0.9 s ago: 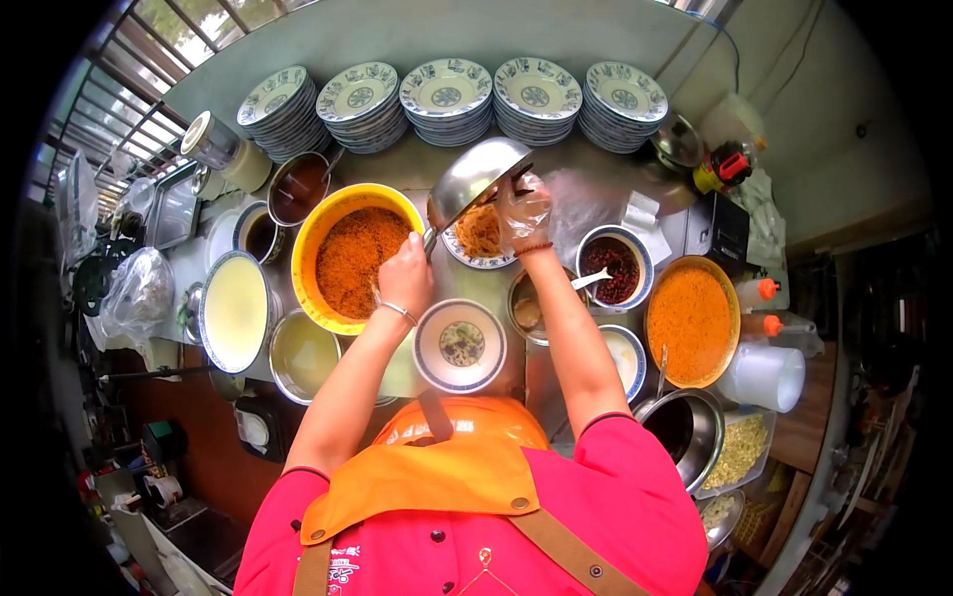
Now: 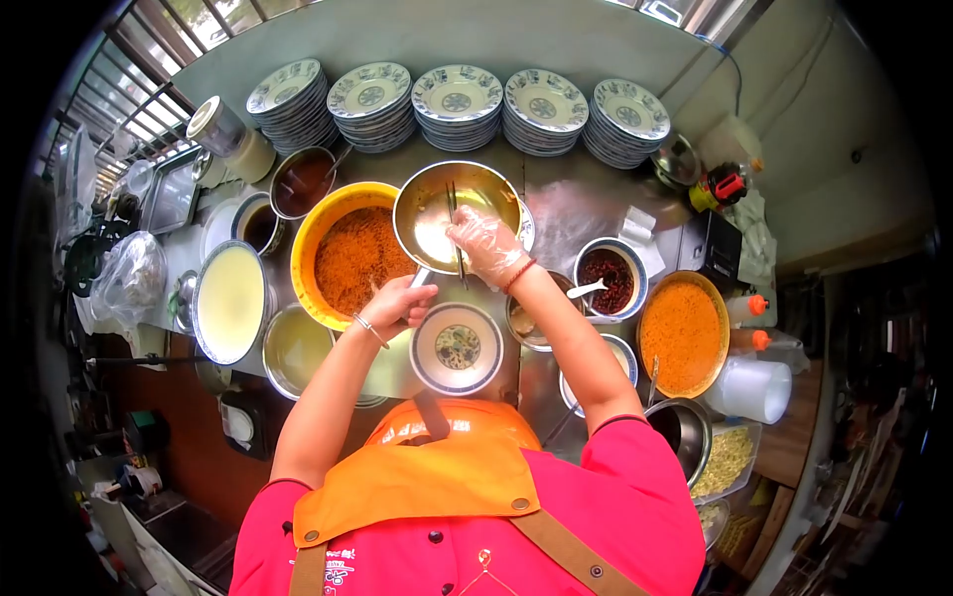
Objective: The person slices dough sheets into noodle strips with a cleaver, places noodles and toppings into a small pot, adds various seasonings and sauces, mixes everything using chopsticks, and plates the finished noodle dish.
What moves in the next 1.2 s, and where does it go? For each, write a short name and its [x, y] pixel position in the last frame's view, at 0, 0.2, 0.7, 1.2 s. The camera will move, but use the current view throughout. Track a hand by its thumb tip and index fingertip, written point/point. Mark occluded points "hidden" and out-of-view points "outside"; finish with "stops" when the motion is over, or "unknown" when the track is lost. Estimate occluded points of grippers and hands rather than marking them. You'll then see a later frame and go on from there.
small steel pot with handle: [456, 218] [426, 224] [346, 270] [316, 293]
pair of dark chopsticks: [456, 232] [432, 248] [357, 289] [330, 311]
blue-patterned plate of noodles: [523, 228] [523, 228] [478, 228] [479, 215]
left hand: [434, 289]/[423, 290] [407, 304]/[399, 304] [347, 356]/[344, 359] [330, 379]/[328, 381]
right hand: [469, 237]/[450, 227] [517, 202]/[507, 187] [521, 239]/[514, 232] [539, 223]/[534, 218]

